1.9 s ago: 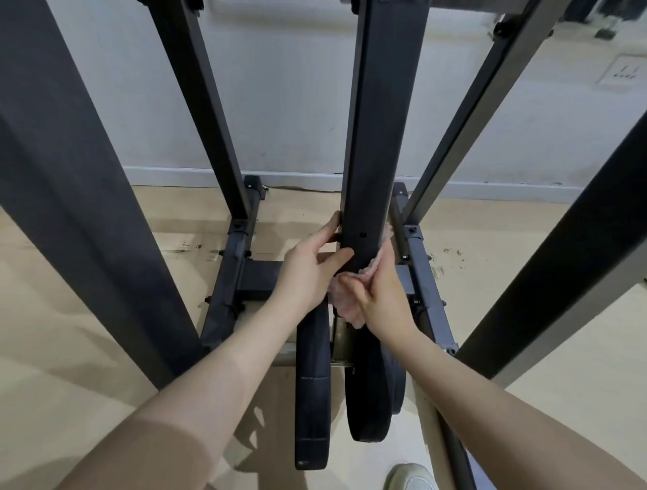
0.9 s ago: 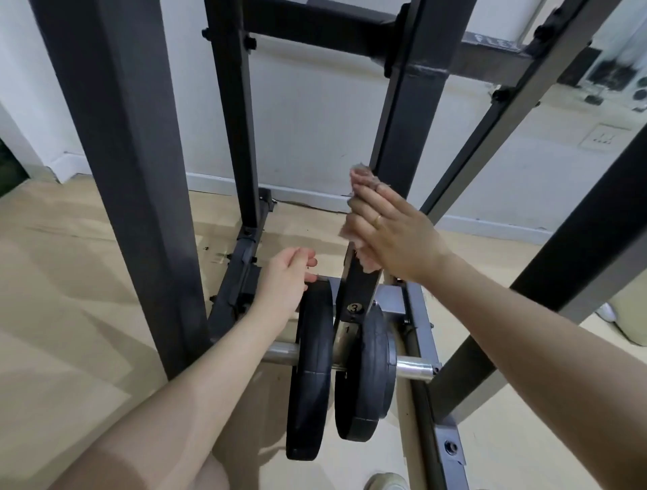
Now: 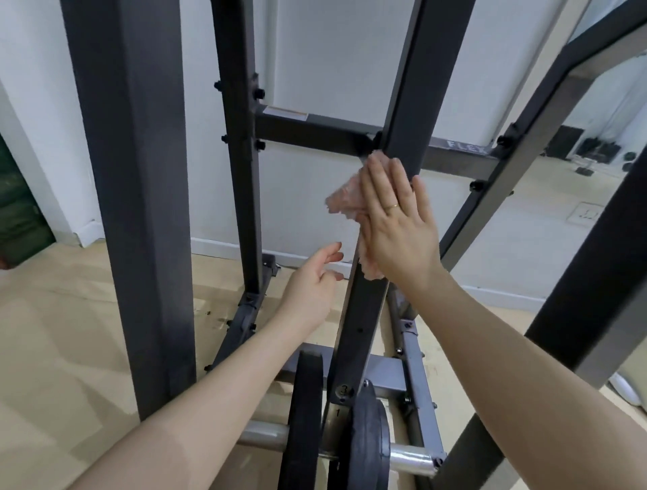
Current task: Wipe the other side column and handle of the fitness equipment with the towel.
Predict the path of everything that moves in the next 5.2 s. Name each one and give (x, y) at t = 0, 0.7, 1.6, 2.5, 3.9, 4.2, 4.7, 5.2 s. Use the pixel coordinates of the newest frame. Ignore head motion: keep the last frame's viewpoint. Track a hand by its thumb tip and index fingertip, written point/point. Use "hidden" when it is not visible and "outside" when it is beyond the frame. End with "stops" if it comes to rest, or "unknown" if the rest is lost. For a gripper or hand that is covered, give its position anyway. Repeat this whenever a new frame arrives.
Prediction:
pink towel: (356, 202) (390, 235) (393, 34) (379, 91) (446, 3) (435, 40) (434, 58) (401, 139)
left hand: (327, 269)/(339, 239) (374, 184)/(376, 160) (398, 109)/(404, 69) (397, 132)/(399, 114) (389, 136)/(390, 106) (389, 137)/(386, 109) (389, 137)/(386, 108) (359, 174)/(375, 142)
right hand: (364, 210)/(373, 170) (375, 228)/(417, 187) (402, 43)/outside (394, 73)/(398, 70) outside (445, 20)/(435, 16) (428, 59)/(461, 7) (400, 159)/(431, 98)

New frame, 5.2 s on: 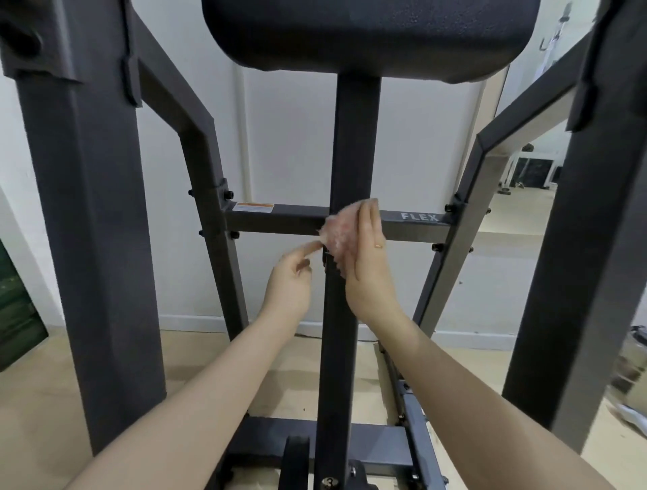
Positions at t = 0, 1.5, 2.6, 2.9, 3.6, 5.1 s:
pink towel: (342, 233) (346, 397) (336, 453) (403, 464) outside outside
left hand: (313, 263)/(323, 235) (318, 437)/(320, 396) (327, 440)/(324, 393) (332, 468)/(318, 408) outside outside
right hand: (345, 249)/(361, 200) (328, 413)/(350, 371) (338, 441)/(329, 437) (412, 478)/(399, 477) outside outside

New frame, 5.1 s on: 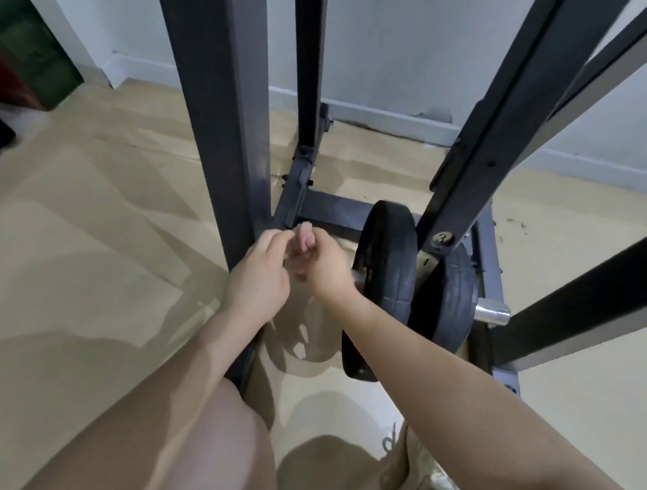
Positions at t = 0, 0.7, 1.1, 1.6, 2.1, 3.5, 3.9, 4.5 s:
pink towel: (304, 242) (552, 94) outside outside hidden (519, 129) (486, 160) (479, 191)
left hand: (274, 266)/(292, 233) (501, 96)/(516, 38) (515, 26)/(523, 10) outside outside (467, 152)/(477, 96) (475, 145)/(501, 85) (469, 142)/(495, 100)
right hand: (320, 249)/(310, 261) (519, 127)/(530, 95) outside outside unknown

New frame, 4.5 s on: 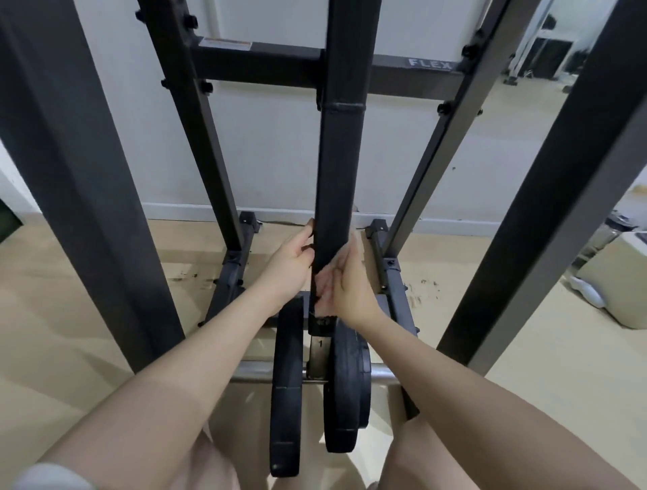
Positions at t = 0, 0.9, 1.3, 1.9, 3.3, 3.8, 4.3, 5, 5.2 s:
pink towel: (330, 280) (350, 213) outside hidden hidden hidden hidden hidden hidden
left hand: (311, 248)/(324, 218) (295, 223)/(307, 190) outside unknown
right hand: (337, 260)/(336, 230) (365, 186)/(358, 157) outside unknown

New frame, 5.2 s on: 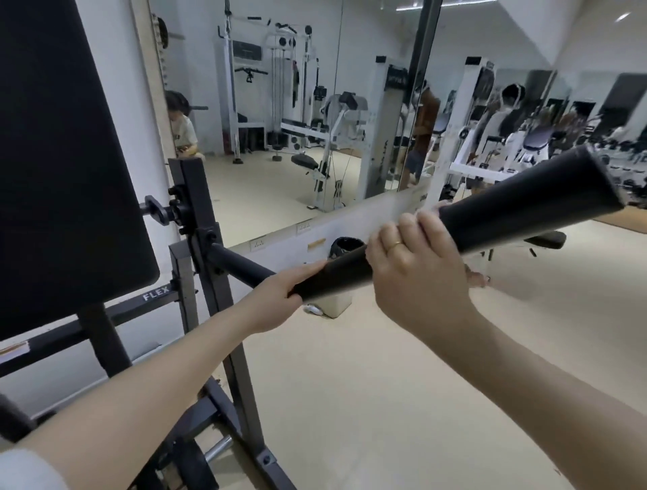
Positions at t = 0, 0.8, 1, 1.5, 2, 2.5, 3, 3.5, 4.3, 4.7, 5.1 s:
pink towel: (473, 277) (533, 241) (475, 268) (520, 250) (485, 229) (481, 204) (548, 183) (464, 219) (336, 273) (309, 282) (354, 265)
left hand: (294, 296)/(327, 260) (455, 267)/(524, 181) (447, 279)/(525, 203) (473, 240)/(468, 204) (455, 251)/(459, 215) (488, 247)/(484, 217) (482, 266)/(453, 243) (451, 289)/(438, 252) (349, 278)/(335, 287) (341, 288)/(330, 295) (380, 266)/(360, 283)
right hand: (391, 245)/(396, 233) (553, 179)/(543, 139) (478, 229)/(469, 199) (520, 171)/(520, 183) (487, 196)/(490, 176) (481, 220)/(484, 173) (574, 195)/(531, 150) (467, 240)/(467, 185) (342, 285)/(329, 260) (317, 289)/(302, 279) (359, 270)/(347, 254)

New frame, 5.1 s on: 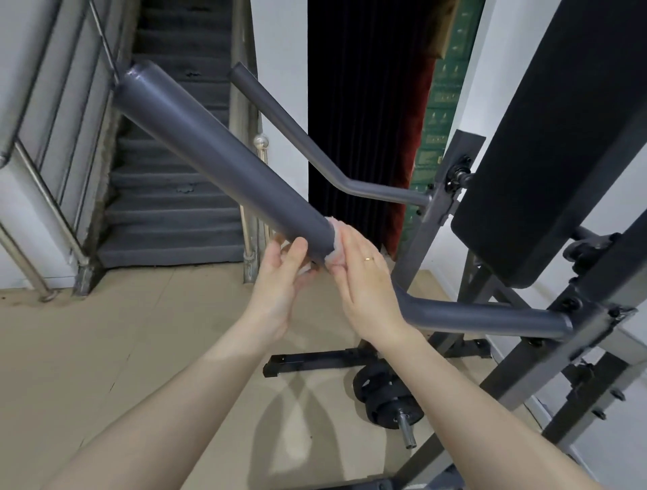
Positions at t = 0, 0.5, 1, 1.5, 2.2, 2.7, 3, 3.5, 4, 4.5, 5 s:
pink towel: (335, 243) (246, 163) (269, 190) (358, 268) (469, 317) (531, 321) (532, 323) (514, 322) (380, 278) (349, 265) (323, 237)
left hand: (307, 236)/(308, 230) (226, 181)/(242, 169) (246, 208)/(258, 187) (332, 280)/(337, 262) (412, 319)/(399, 302) (450, 345)/(451, 348) (488, 330)/(491, 308) (456, 334)/(464, 313) (399, 308)/(407, 300) (262, 220)/(236, 186) (247, 232)/(251, 204)
right hand: (334, 257)/(333, 219) (241, 173)/(243, 133) (268, 218)/(279, 165) (355, 272)/(358, 236) (480, 338)/(455, 308) (535, 347)/(516, 311) (542, 347)/(516, 313) (515, 337)/(502, 306) (379, 304)/(380, 266) (346, 277)/(351, 233) (329, 260)/(330, 208)

